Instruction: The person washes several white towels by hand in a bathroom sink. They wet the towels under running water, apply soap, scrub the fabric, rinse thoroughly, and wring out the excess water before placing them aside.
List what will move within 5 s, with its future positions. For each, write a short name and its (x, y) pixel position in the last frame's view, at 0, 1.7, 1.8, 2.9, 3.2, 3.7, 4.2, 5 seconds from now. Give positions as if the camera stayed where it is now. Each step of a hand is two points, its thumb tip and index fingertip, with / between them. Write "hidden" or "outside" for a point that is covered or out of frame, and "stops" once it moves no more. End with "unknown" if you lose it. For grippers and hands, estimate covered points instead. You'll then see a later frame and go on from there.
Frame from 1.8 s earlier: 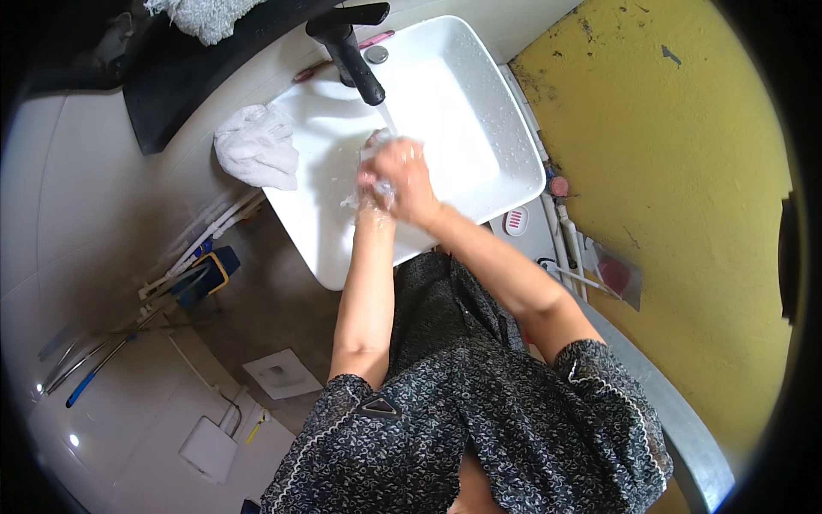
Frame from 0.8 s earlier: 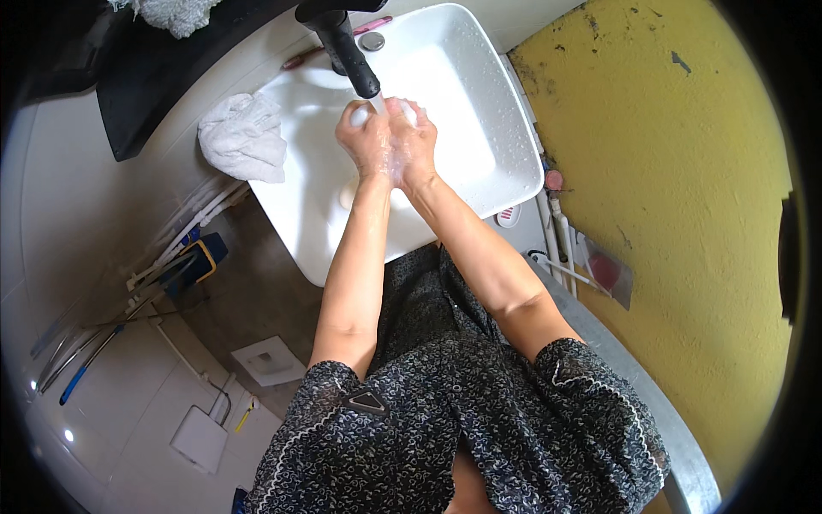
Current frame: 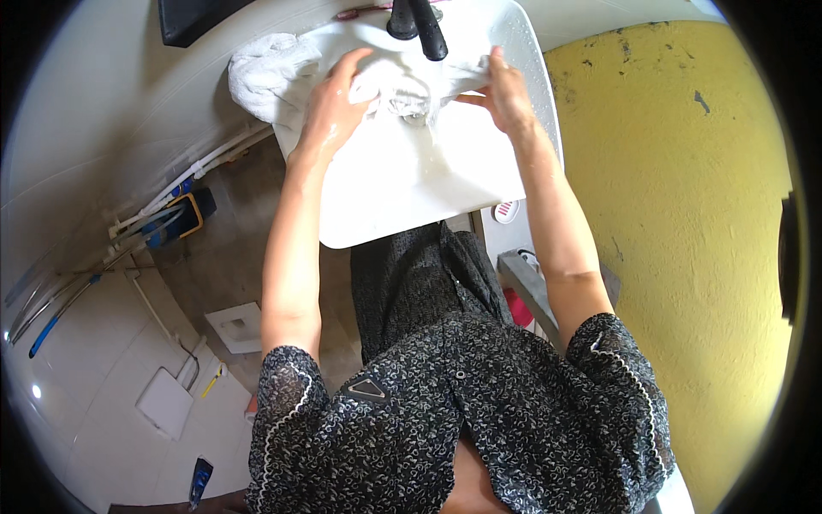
white towel: (408, 82) (410, 111) (410, 109) (411, 109) (408, 87) (405, 104) (422, 100) (408, 122)
left hand: (376, 99)/(369, 58) (393, 79)/(413, 71) (394, 78)/(412, 70) (394, 84)/(409, 82) (356, 80)/(350, 76) (391, 82)/(412, 83) (425, 70)/(420, 62) (377, 79)/(406, 88)
right hand: (494, 50)/(468, 62) (411, 69)/(411, 66) (418, 61)/(418, 62) (394, 138)/(412, 74) (416, 92)/(434, 67) (399, 145)/(400, 105) (427, 66)/(404, 74) (411, 127)/(408, 112)

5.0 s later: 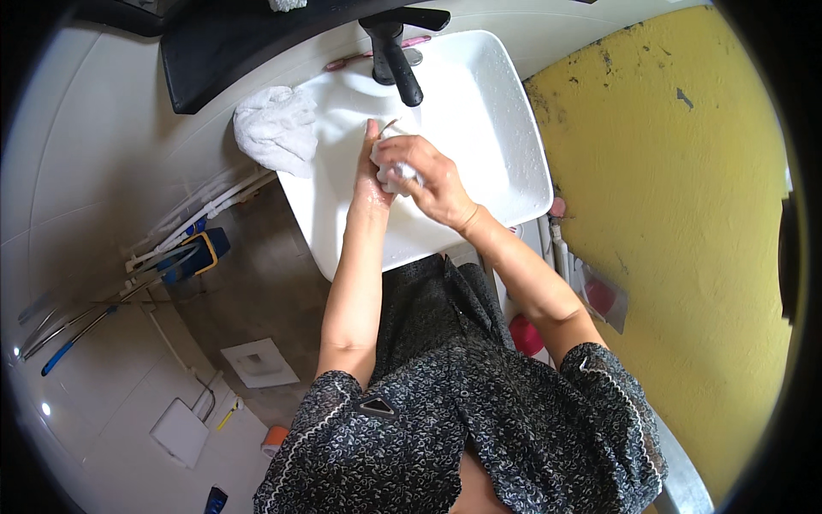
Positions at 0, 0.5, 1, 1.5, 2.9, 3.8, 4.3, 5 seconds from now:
white towel: (396, 161) (389, 139) (396, 150) (417, 152) (434, 137) (469, 142) (503, 150) (481, 159)
left hand: (367, 122)/(394, 128) (398, 114)/(391, 133) (383, 111)/(392, 117) (437, 164)/(402, 104) (411, 127)/(445, 111) (464, 151)/(456, 139) (499, 141)/(528, 157) (502, 173)/(491, 177)
right hand: (396, 165)/(392, 151) (400, 113)/(395, 130) (389, 121)/(383, 125) (403, 112)/(398, 114) (485, 92)/(461, 80) (483, 118)/(475, 115) (552, 112)/(477, 78) (462, 93)/(462, 112)

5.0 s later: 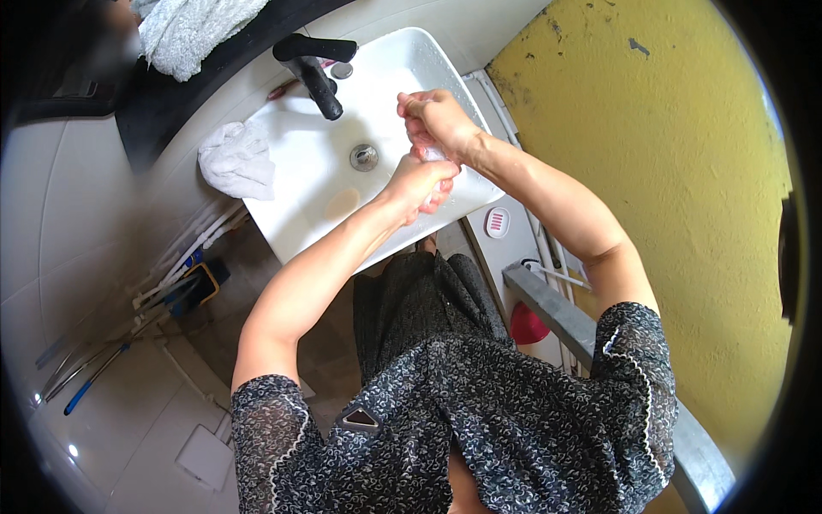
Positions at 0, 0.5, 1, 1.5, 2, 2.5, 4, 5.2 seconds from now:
white towel: (433, 157) (434, 148) (378, 174) hidden outside hidden (105, 68) (105, 68)
white towel: (236, 161) (236, 161) (236, 161) (236, 161) (236, 161) (236, 161) (354, 189) (345, 146)
left hand: (458, 167)/(448, 173) (434, 163)/(427, 148) (388, 200)/(357, 161) unknown
right hand: (402, 94)/(405, 113) (465, 119)/(456, 123) (450, 132)/(458, 123) (443, 156)/(437, 156) (442, 154)/(436, 150) (418, 175)/(412, 166) (381, 171)/(393, 164) (407, 50)/(413, 45)

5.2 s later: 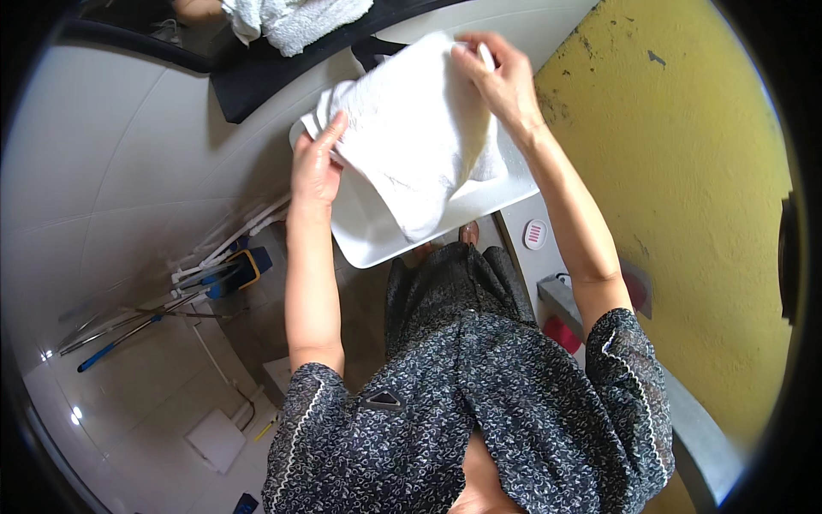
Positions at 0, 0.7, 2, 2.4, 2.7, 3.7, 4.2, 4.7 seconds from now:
white towel: (411, 131) (402, 164) (379, 150) (388, 151) (386, 162) (414, 171) (414, 177) (387, 158)
left hand: (340, 122)/(341, 113) (395, 185)/(394, 187) (397, 104)/(408, 108) (415, 115)/(424, 119) (388, 156)/(400, 156) (416, 156)/(400, 140) (381, 164)/(396, 151) (356, 167)/(377, 144)
right hand: (465, 55)/(469, 53) (428, 196)/(429, 177) (406, 29)/(404, 44) (445, 53)/(438, 71) (416, 223)/(419, 226) (411, 149)/(407, 143) (426, 171)/(431, 147) (461, 125)/(459, 137)

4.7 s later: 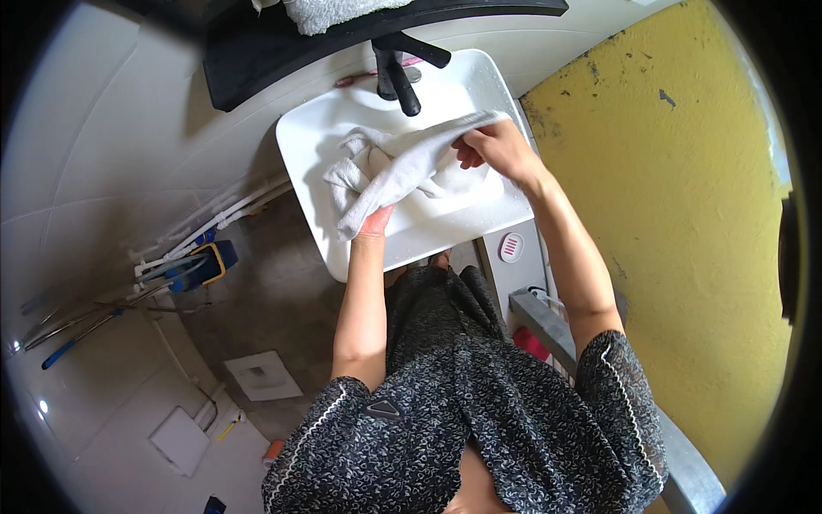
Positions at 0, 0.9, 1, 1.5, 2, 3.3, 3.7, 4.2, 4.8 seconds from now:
white towel: (398, 170) (417, 153) (425, 152) (372, 181) (395, 157) (339, 176) (347, 198) (357, 205) (355, 197)
left hand: (343, 168)/(368, 146) (407, 121)/(423, 112) (403, 122)/(420, 116) (314, 195)/(338, 176) (374, 155)/(386, 142) (320, 171)/(351, 144) (306, 183)/(322, 160) (326, 211)/(337, 181) (339, 166)/(354, 145)
right hand: (461, 138)/(457, 150) (423, 177)/(413, 175) (439, 162)/(425, 157) (461, 120)/(421, 110) (380, 165)/(391, 164) (337, 183)/(334, 155) (390, 130)/(359, 132) (367, 135)/(340, 102) (334, 145)/(344, 147)

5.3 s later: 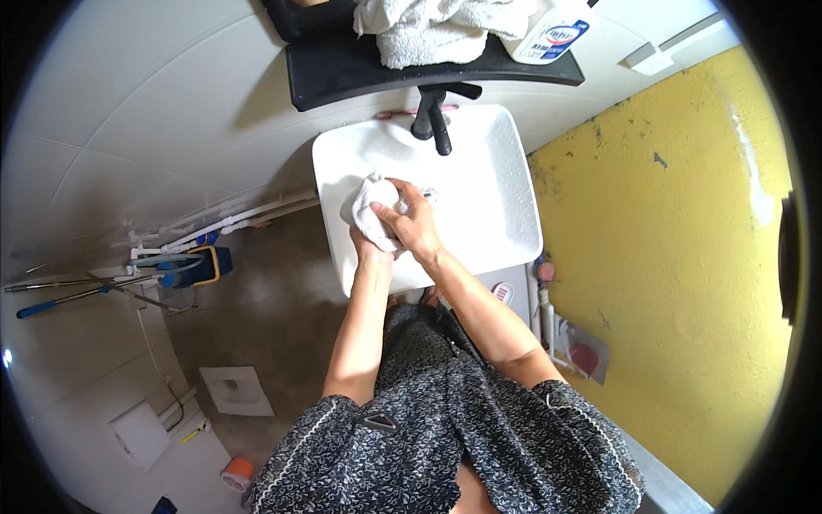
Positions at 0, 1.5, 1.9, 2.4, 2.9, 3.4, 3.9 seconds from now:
white towel: (374, 215) (309, 228) (331, 249) (364, 243) (383, 230) (382, 215) (408, 216)
cream oval soap bar: (383, 195) (501, 292) stops
left hand: (358, 193)/(377, 183) (317, 221)/(304, 200) (341, 227)/(329, 210) (358, 212)/(370, 211) (393, 217)/(397, 207) (375, 199)/(398, 192) (394, 187)/(417, 182)
right hand: (376, 203)/(388, 181) (486, 307)/(483, 306) (490, 311)/(485, 316) (491, 145)/(483, 131) (411, 218)/(427, 184) (383, 228)/(400, 214) (406, 188)/(406, 179)

